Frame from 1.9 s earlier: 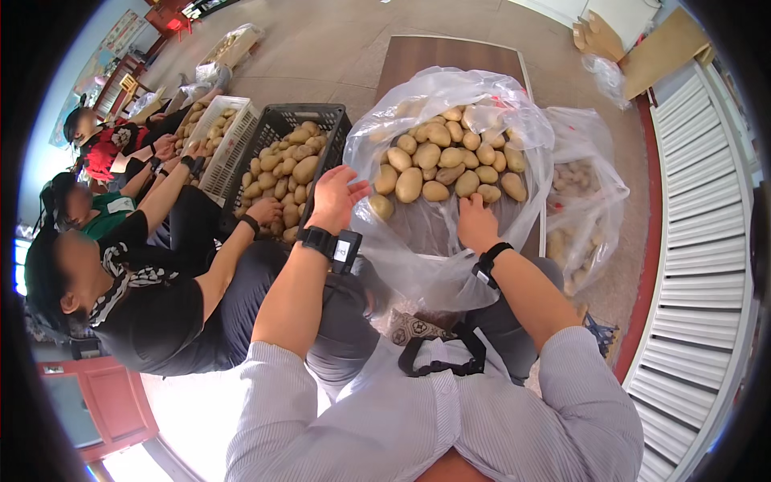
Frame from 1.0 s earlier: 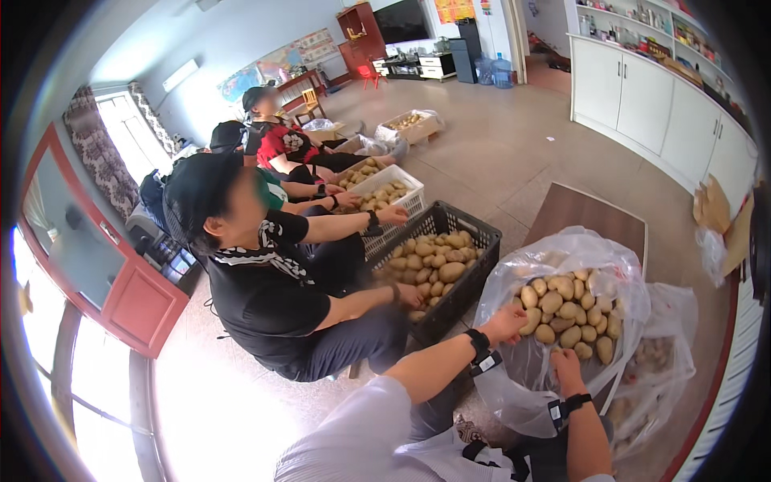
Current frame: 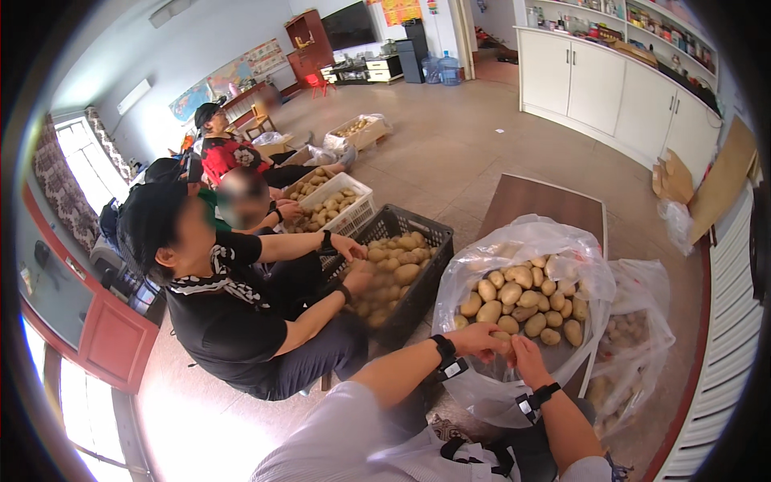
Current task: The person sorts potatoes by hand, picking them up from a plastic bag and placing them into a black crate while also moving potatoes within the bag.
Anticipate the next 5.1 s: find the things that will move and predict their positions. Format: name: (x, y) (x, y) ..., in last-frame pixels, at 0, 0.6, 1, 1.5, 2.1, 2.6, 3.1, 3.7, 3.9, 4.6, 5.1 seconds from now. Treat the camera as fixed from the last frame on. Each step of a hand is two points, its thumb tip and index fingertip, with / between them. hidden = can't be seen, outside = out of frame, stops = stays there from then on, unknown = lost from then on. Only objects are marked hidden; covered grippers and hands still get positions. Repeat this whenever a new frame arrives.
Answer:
yellow potato: (501, 340) (472, 299) (444, 289) (407, 293) hidden hidden hidden hidden hidden hidden hidden
small yellow potato: (549, 336) (545, 334) (539, 351) (534, 351) (523, 345) (514, 339) (492, 331) (455, 295) (433, 289) hidden hidden
left hand: (508, 342)/(507, 337) (474, 293)/(476, 295) (449, 292)/(450, 285) (406, 284)/(407, 283) (378, 287)/(373, 292) (467, 295)/(469, 295) (494, 318)/(495, 322) (449, 282)/(456, 284) (434, 288)/(431, 283) (400, 284)/(399, 285) (390, 295)/(373, 297)
right hand: (515, 336)/(510, 340) (540, 343)/(549, 329) (538, 356)/(544, 344) (532, 355)/(540, 346) (510, 340)/(521, 338) (513, 330)/(511, 338) (494, 328)/(494, 330) (519, 340)/(516, 347) (518, 342)/(516, 348) (520, 351)/(519, 358) (541, 339)/(549, 334)

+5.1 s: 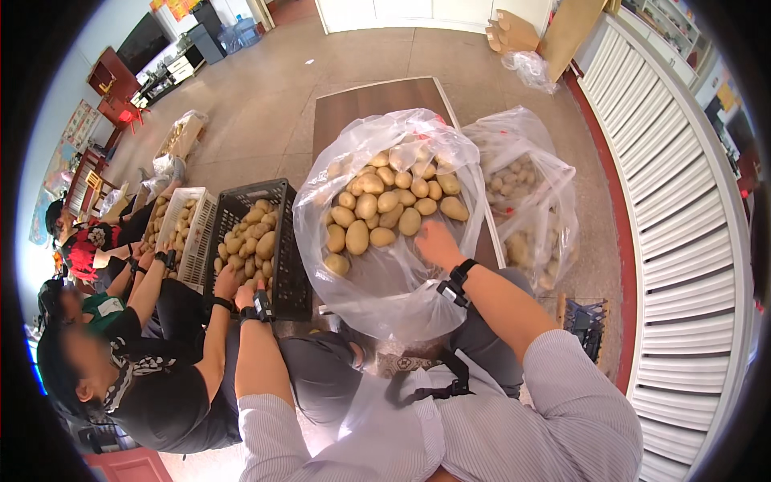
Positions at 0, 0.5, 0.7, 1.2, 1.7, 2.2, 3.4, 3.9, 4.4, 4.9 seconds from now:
large oval potato: (454, 208) (427, 203) (451, 207) (383, 263) (347, 274) (283, 280) (256, 262) (243, 276) (254, 265) hidden
oval yellow potato: (336, 264) (336, 264) (336, 264) (336, 264) (336, 264) (336, 264) (336, 264) (336, 264) (336, 264) (318, 263)
left hand: (262, 276)/(251, 288) (264, 261)/(266, 264) (260, 257)/(263, 257) (264, 259)/(263, 255) (296, 241)/(299, 239) (344, 238)/(346, 242) (268, 241)/(277, 241) (249, 268)/(248, 270) (251, 261)/(253, 263) (262, 245)/(266, 244)
right hand: (419, 236)/(426, 226) (446, 217)/(449, 197) (448, 221)/(451, 200) (412, 256)/(408, 233) (402, 242)/(397, 237) (367, 245)/(357, 245) (392, 258)/(393, 263) (389, 265)/(391, 268) (388, 267)/(391, 263) (345, 270)/(336, 254)

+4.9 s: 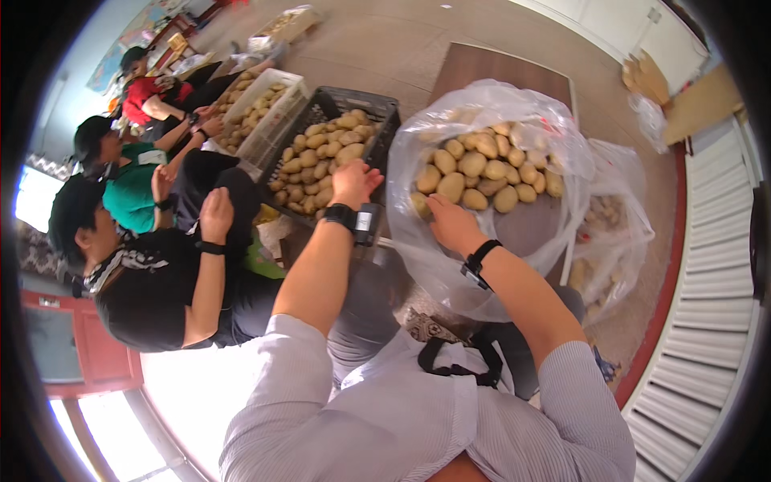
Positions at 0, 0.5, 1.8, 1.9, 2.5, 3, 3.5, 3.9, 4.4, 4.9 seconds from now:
oval yellow potato: (420, 205) (426, 211) (464, 224) (463, 221) (440, 197) (387, 171) (340, 174) hidden hidden hidden
left hand: (360, 159)/(364, 160) (371, 159)/(371, 156) (418, 171)/(420, 171) (425, 173)/(426, 174) (448, 186)/(444, 187) (385, 152)/(388, 159) (323, 162)/(338, 163) (325, 164)/(332, 169) (363, 153)/(367, 156) (375, 158)/(378, 159)
right hand: (436, 221)/(433, 202) (436, 219)/(428, 205) (462, 225)/(463, 206) (463, 220)/(463, 202) (451, 197)/(445, 208) (477, 223)/(473, 227) (481, 235)/(478, 237) (479, 226)/(482, 217) (477, 209)/(479, 194) (474, 224)/(468, 211)

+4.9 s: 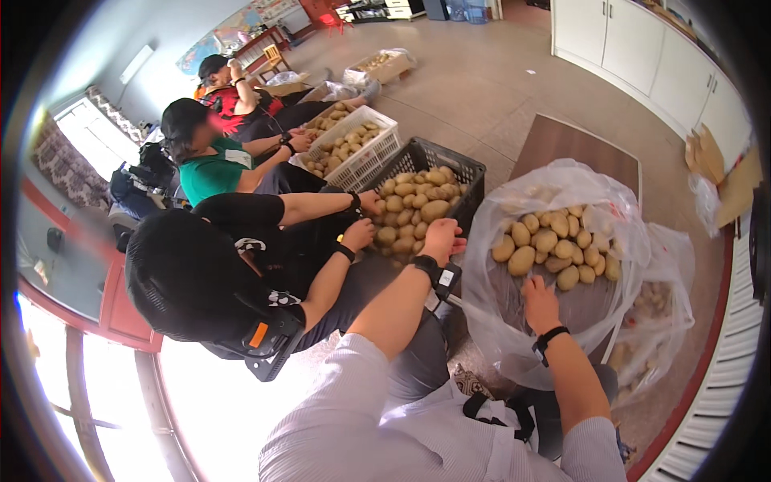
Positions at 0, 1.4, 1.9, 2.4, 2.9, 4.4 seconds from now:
small oval potato: (535, 282) (504, 271) (457, 238) (422, 233) (401, 230) hidden
left hand: (454, 218)/(455, 218) (510, 256)/(513, 263) (459, 225)/(459, 230) (418, 219)/(422, 223) (406, 229)/(404, 227) (462, 241)/(458, 244)
right hand: (531, 294)/(527, 280) (498, 273)/(507, 260) (500, 298)/(506, 287) (515, 319)/(520, 310) (531, 314)/(546, 308) (592, 306)/(601, 320)

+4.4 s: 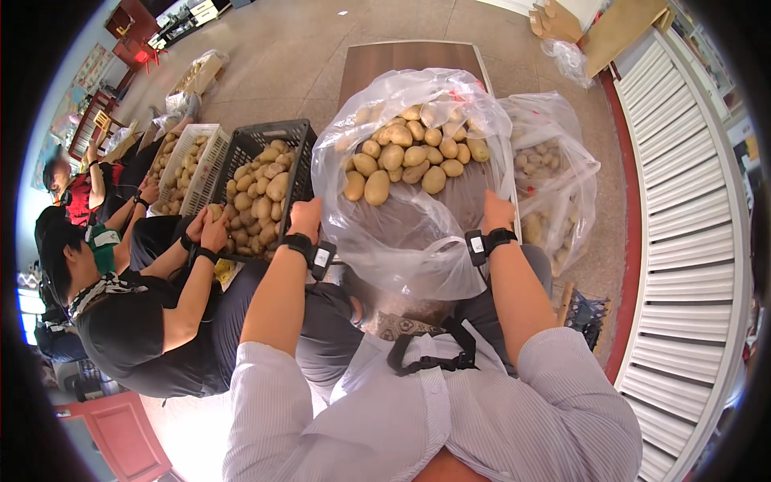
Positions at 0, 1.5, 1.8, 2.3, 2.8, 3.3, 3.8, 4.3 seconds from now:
clear plastic bag of potatoes: (412, 178) (410, 189) (395, 201) (410, 208) (403, 200) (401, 182) (392, 176) (394, 179)
left hand: (319, 197)/(319, 203) (369, 230)/(368, 230) (352, 249)/(352, 243) (345, 214)/(321, 217) (357, 184)/(358, 184) (335, 185)/(331, 172) (330, 180)/(323, 167) (329, 188)/(326, 177)
right hand: (483, 190)/(502, 200) (438, 237)/(433, 240) (422, 250)/(423, 255) (468, 225)/(493, 221) (444, 153)/(448, 138) (459, 131)/(468, 138) (420, 132)/(421, 120) (398, 126)/(403, 112)

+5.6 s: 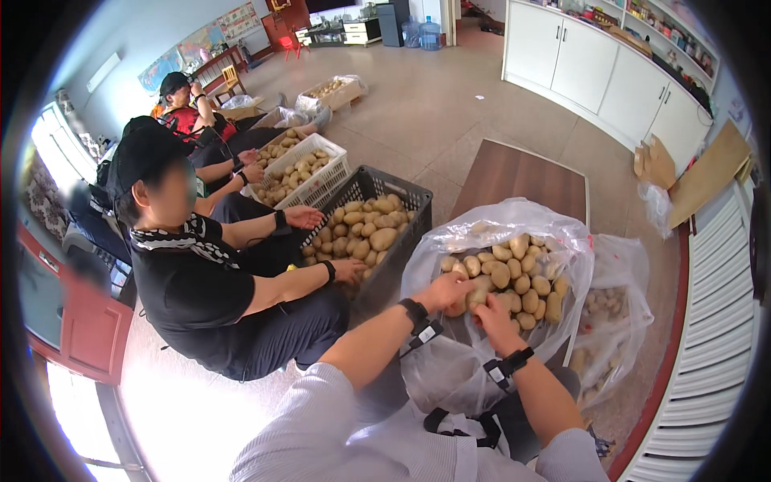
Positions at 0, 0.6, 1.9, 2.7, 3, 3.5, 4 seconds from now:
oval yellow potato: (477, 298) (462, 277) hidden hidden hidden hidden hidden
yellow potato: hidden hidden hidden hidden (505, 301) (493, 304) (467, 300)
left hand: (473, 280)/(468, 282) (466, 254)/(468, 264) (416, 257)/(409, 257) (429, 245)/(432, 246) (435, 248)/(435, 249) (462, 271)/(461, 274) (478, 283)/(479, 293)
right hand: (474, 300)/(474, 298) (486, 310)/(490, 304) (511, 335)/(524, 323) (502, 313)/(510, 291) (500, 310)/(507, 288) (498, 300)/(490, 296) (477, 290)/(470, 303)

